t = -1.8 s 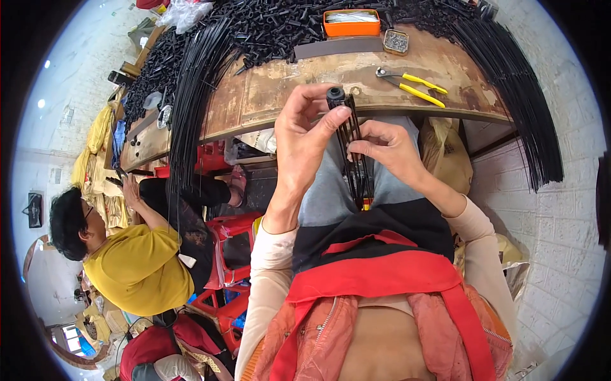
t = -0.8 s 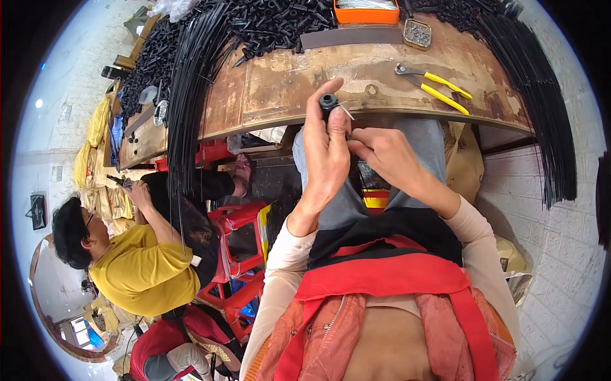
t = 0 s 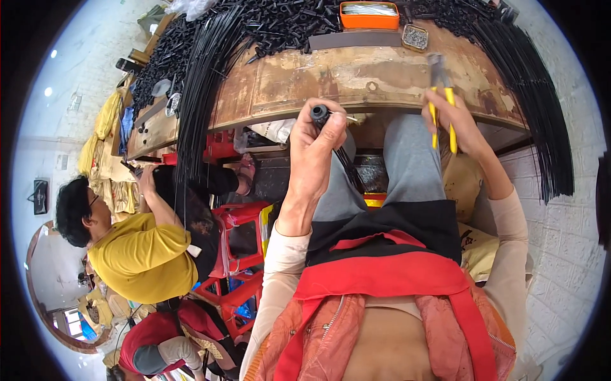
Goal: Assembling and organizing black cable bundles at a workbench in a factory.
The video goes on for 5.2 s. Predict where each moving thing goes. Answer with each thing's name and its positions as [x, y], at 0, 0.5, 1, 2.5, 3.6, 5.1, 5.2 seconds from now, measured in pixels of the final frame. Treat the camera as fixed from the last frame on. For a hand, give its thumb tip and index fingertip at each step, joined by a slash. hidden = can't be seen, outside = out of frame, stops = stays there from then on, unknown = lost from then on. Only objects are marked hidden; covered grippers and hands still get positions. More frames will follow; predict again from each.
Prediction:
black umbrella rib assembly with hub: [343, 157] [352, 178] [347, 181] [357, 169] [360, 158] [359, 136] [359, 140]
yellow-handled pliers: [441, 100] [406, 150] [393, 151] [415, 187] [412, 149] [402, 40] [401, 40]
left hand: [340, 118]/[338, 112] [356, 139]/[361, 119] [348, 142]/[353, 117] [374, 174]/[384, 142] [375, 156]/[387, 140] [363, 110]/[373, 101] [363, 113]/[373, 102]
right hand: [430, 95]/[422, 101] [422, 150]/[397, 115] [412, 154]/[387, 124] [421, 213]/[412, 189] [419, 168]/[418, 141] [420, 42]/[412, 38] [418, 41]/[410, 37]

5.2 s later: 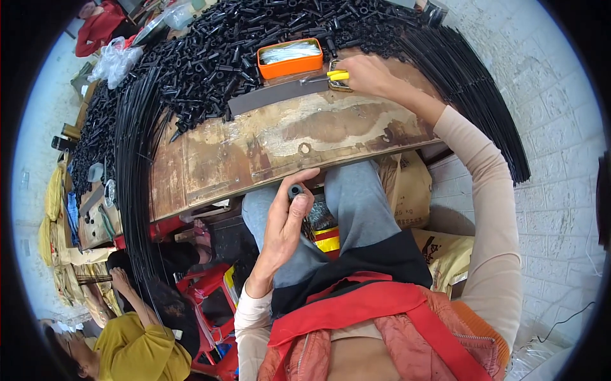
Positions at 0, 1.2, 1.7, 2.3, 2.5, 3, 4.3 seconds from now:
black umbrella rib assembly with hub: [306, 223] [318, 246] [330, 244] [330, 259] [324, 264] [319, 266] [314, 262]
yellow-handled pliers: [330, 77] [377, 156] [402, 165] [377, 203] [366, 208] [357, 212] [370, 251]
left hand: [305, 195]/[312, 172] [310, 205]/[327, 181] [320, 204]/[331, 176] [313, 225]/[335, 181] [305, 231]/[329, 184] [303, 233]/[320, 185] [303, 233]/[320, 226]
right hand: [348, 75]/[340, 72] [348, 178]/[344, 171] [360, 190]/[357, 177] [344, 218]/[335, 213] [335, 223]/[329, 218] [327, 225]/[323, 217] [369, 246]/[376, 246]

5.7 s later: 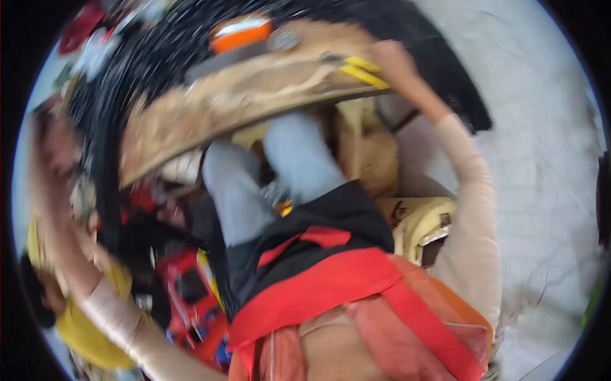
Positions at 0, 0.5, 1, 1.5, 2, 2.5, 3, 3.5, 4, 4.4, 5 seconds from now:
bundle of black umbrella ribs: hidden hidden [414, 9] outside [229, 87] [234, 122] [222, 86] [232, 99] [231, 84] [233, 85] [237, 96]
left hand: [41, 121]/[63, 98] [201, 226]/[190, 216] [221, 196]/[217, 176] [286, 115]/[297, 96] [246, 113]/[251, 119] [210, 90]/[253, 87] [197, 53]/[238, 45] [197, 44]/[211, 39] [214, 84]/[222, 73] [216, 93]/[220, 70] [217, 102]/[218, 87]
right hand: [374, 55]/[379, 56] [428, 55]/[435, 52] [433, 9]/[436, 14] outside outside outside/[168, 10] [177, 22]/[175, 27] [235, 119]/[227, 118] [242, 120]/[234, 113] [248, 66]/[238, 61] [246, 69]/[243, 65]

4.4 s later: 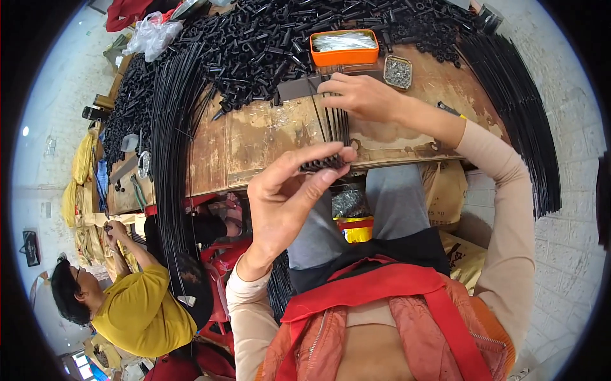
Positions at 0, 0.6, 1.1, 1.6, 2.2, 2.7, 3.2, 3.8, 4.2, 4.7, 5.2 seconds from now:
bundle of black umbrella ribs: [334, 143] [338, 157] [332, 137] [329, 139] [336, 165] [335, 170] [330, 171] [333, 148] [344, 133] [345, 144] [343, 146]
thin silver wire: hidden hidden hidden hidden [337, 119] [347, 128] [349, 118] [323, 115] [352, 171] [357, 215] [335, 215]
left hand: [330, 176]/[337, 147] [335, 194]/[335, 170] [337, 193]/[336, 157] [334, 161]/[329, 117] [330, 133]/[334, 110] [334, 140]/[337, 117] [324, 137]/[328, 114] [347, 172]/[335, 134] [349, 172]/[362, 136] [333, 168]/[363, 135] [333, 160]/[362, 134]
right hand: [341, 105]/[329, 98] [337, 106]/[334, 102] [342, 42]/[338, 36] [339, 34]/[334, 30] [390, 127]/[345, 116] [384, 138]/[360, 123] [406, 124]/[377, 108] [387, 56]/[366, 39] [352, 41]/[352, 36] [357, 69]/[347, 63] [368, 75]/[352, 64]

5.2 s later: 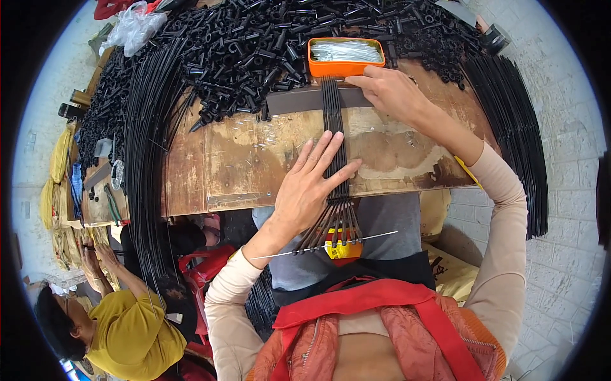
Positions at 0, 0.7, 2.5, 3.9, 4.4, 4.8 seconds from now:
bundle of black umbrella ribs: [336, 171] [337, 170] [337, 210] [371, 146] [375, 140] [444, 203]
thin silver wire: [326, 246] [342, 231] [325, 329] hidden hidden hidden
left hand: [324, 185]/[359, 160] [351, 198]/[358, 160] [323, 201]/[357, 170] [341, 106]/[363, 110] [389, 185]/[384, 187] [406, 209]/[433, 174]
right hand: [369, 91]/[352, 78] [359, 79]/[357, 75] [356, 86]/[344, 81] [398, 168]/[371, 160] unknown

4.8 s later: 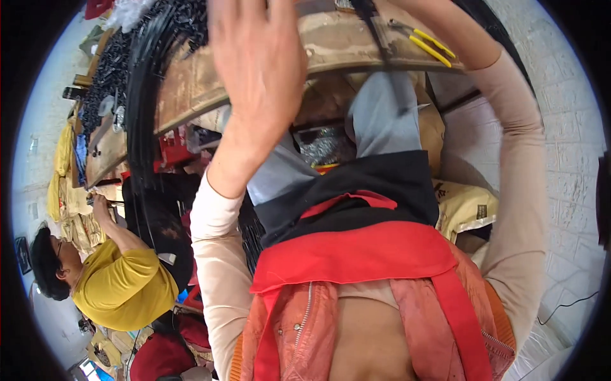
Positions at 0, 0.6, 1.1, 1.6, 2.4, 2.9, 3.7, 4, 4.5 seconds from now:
bundle of black umbrella ribs: [372, 24] [324, 86] [310, 85] [305, 82] [300, 85] [326, 123] [326, 165] [327, 167] [327, 172]
thin silver wire: hidden hidden hidden hidden hidden hidden [313, 76] [311, 83] [314, 89]
long black plastic runner: hidden hidden hidden hidden [240, 55] [249, 80] [269, 138] [281, 125] [283, 130]
short black plastic hub: hidden hidden hidden hidden [252, 53] [262, 73] [287, 119] [302, 104] [307, 112]
left hand: [316, 7]/outside [337, 159]/[332, 149] [230, 26]/[234, 23] [215, 2]/outside [256, 55]/[248, 54] [353, 45]/[350, 35] [285, 127]/[286, 124] [304, 115]/[307, 111] [310, 120]/[311, 112]
right hand: outside [319, 102]/[315, 112] [299, 92]/[299, 86] [296, 89]/[294, 86] [290, 94]/[289, 90] [299, 97]/[289, 99] [299, 120]/[295, 118] [303, 128]/[298, 117] [369, 87]/[354, 65]

